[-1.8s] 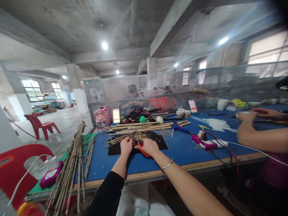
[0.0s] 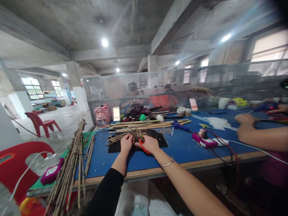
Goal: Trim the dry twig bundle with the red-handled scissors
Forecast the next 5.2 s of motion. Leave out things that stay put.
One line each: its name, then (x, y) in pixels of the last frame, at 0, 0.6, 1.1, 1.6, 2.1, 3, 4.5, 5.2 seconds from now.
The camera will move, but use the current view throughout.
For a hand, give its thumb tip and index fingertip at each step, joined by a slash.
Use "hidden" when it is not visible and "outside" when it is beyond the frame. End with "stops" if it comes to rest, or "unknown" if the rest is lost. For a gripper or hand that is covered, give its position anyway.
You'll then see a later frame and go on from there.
red-handled scissors: (143, 146) (143, 146) (143, 147) (146, 143) (155, 150) (155, 150) (155, 147) (144, 140)
dry twig sprig: hidden hidden hidden hidden hidden hidden (138, 137) (136, 130)
left hand: (133, 135)/(134, 136) (134, 136)/(135, 136) (133, 137)/(135, 140) (134, 139)/(133, 138) (114, 134)/(115, 133) (115, 138)/(114, 138) (136, 134)/(137, 133) (135, 134)/(135, 134)
right hand: (137, 143)/(143, 141) (136, 144)/(142, 141) (137, 144)/(144, 143) (140, 142)/(147, 141) (148, 145)/(154, 145) (149, 145)/(155, 145) (150, 143)/(155, 141) (138, 137)/(143, 135)

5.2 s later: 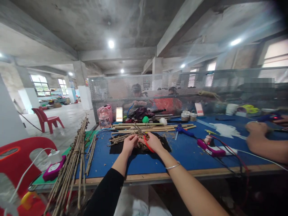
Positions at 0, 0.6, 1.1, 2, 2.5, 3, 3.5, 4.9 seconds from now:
red-handled scissors: (147, 143) (146, 147) stops
left hand: (138, 136)/(138, 136) (141, 139)/(142, 139) stops

